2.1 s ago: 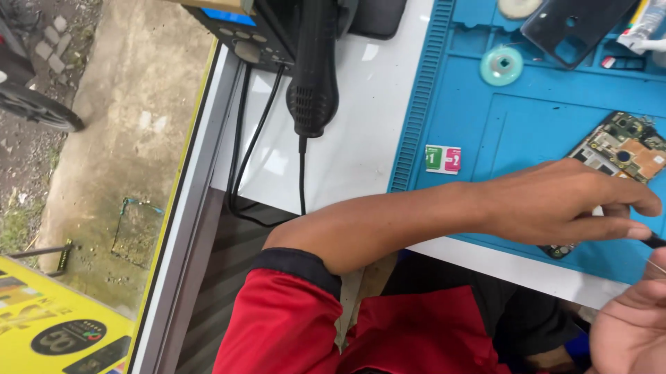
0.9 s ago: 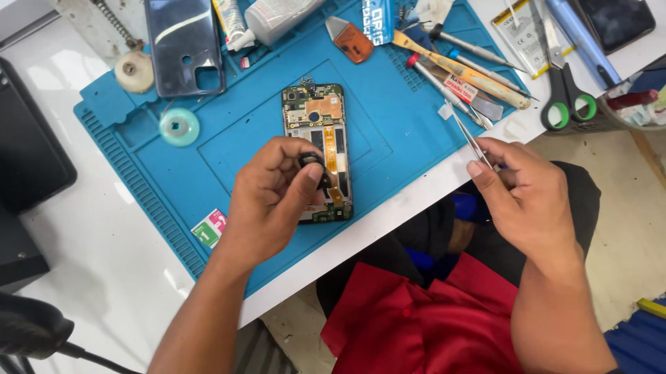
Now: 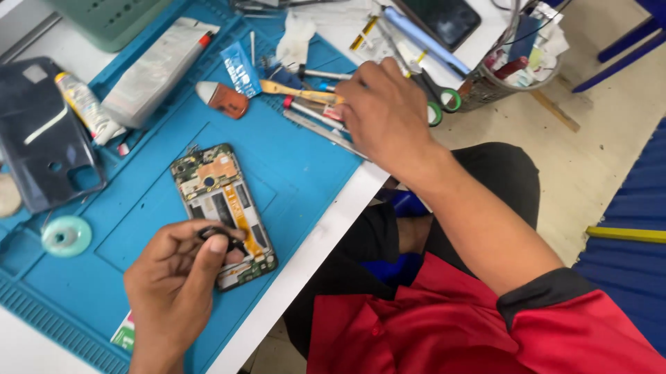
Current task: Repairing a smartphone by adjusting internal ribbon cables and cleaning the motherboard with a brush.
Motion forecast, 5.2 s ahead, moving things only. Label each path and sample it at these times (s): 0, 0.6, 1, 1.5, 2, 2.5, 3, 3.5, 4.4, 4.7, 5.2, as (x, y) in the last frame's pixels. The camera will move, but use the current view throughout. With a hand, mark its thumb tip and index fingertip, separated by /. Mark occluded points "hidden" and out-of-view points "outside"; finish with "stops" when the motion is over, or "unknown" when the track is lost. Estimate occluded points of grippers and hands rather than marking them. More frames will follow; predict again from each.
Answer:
small black phone speaker module: (220, 238) (209, 235) (215, 233) (220, 246) (222, 261) (217, 251) (211, 264) (208, 262) (187, 253) (198, 244) (194, 246)
yellow toothbrush: (317, 96) (324, 102) (278, 214) (270, 207) (282, 240) (299, 203) (284, 253) (296, 213) (333, 153) (328, 161) (331, 164)
left hand: (219, 239)/(220, 230) (207, 234)/(212, 222) (213, 235)/(216, 225) (217, 247)/(226, 248) (216, 252)/(237, 238) (205, 249)/(234, 225) (201, 256)/(219, 265) (194, 257)/(211, 273) (176, 250)/(195, 248) (191, 242)/(201, 239) (188, 246)/(201, 243)
right hand: (339, 105)/(343, 94) (361, 143)/(358, 131) (318, 253)/(296, 209) (307, 236)/(286, 211) (317, 247)/(290, 239) (329, 225)/(311, 205) (317, 258)/(292, 250) (326, 237)/(308, 211) (349, 198)/(340, 148) (343, 202)/(336, 160) (345, 203)/(338, 165)

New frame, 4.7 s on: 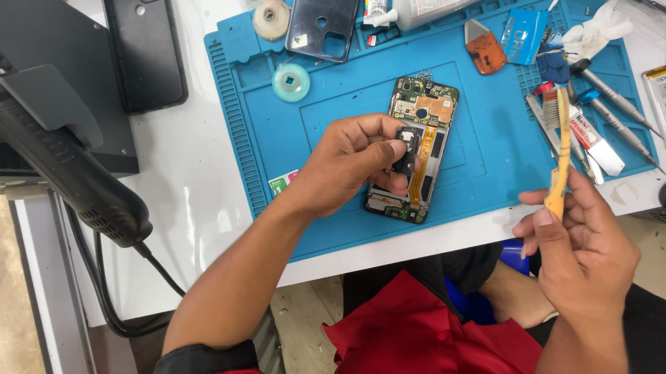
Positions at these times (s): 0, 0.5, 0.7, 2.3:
yellow toothbrush: (563, 161) (558, 166) (557, 167) (553, 170)

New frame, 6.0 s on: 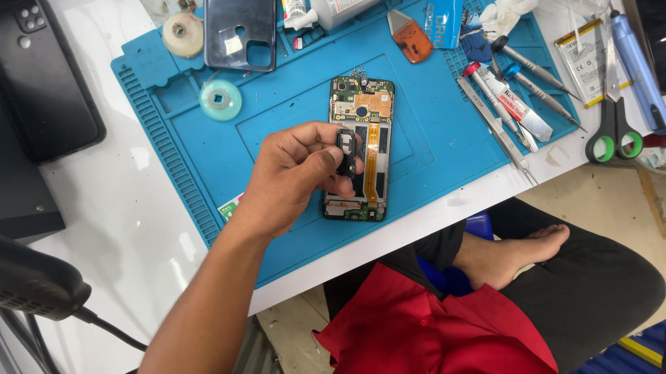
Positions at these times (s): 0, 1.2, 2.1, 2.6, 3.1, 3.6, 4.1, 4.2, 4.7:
small black phone speaker module: (347, 153) (343, 151) (351, 148) (353, 145) (356, 148) stops
yellow toothbrush: hidden hidden hidden (438, 164) (452, 151) (437, 161) (455, 154) (455, 154) (436, 158)
left hand: (339, 151)/(350, 149) (335, 148)/(352, 145) (344, 146)/(356, 143) (348, 145)/(368, 145) (352, 147)/(369, 145) (353, 145)/(365, 149) (355, 146)/(366, 151) stops

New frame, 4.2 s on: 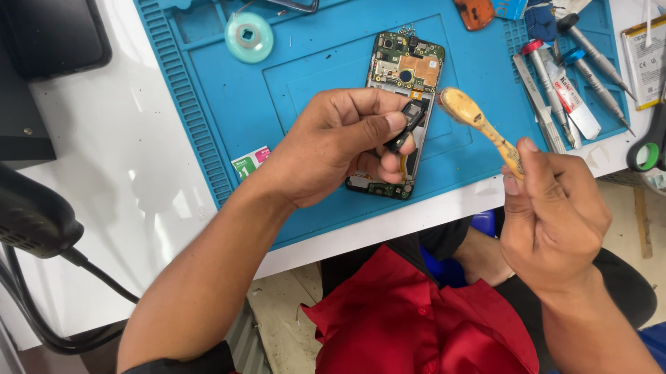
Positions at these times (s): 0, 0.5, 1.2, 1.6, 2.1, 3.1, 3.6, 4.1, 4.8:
yellow toothbrush: (503, 146) (479, 147) (490, 135) (513, 148) (464, 162) (448, 175) stops
left hand: (403, 120)/(410, 131) (404, 122)/(414, 132) (404, 120)/(414, 131) (402, 115)/(414, 128) (401, 114)/(425, 115) (397, 111)/(423, 117) (399, 116)/(420, 125) (397, 116)/(416, 128) (404, 122)/(404, 139)
right hand: (516, 169)/(526, 149) (497, 166)/(501, 146) (503, 163)/(508, 141) (497, 192)/(529, 149) (476, 207)/(484, 175) (463, 215)/(468, 186) (457, 217)/(461, 184) (455, 219)/(462, 183) (457, 219)/(467, 180)

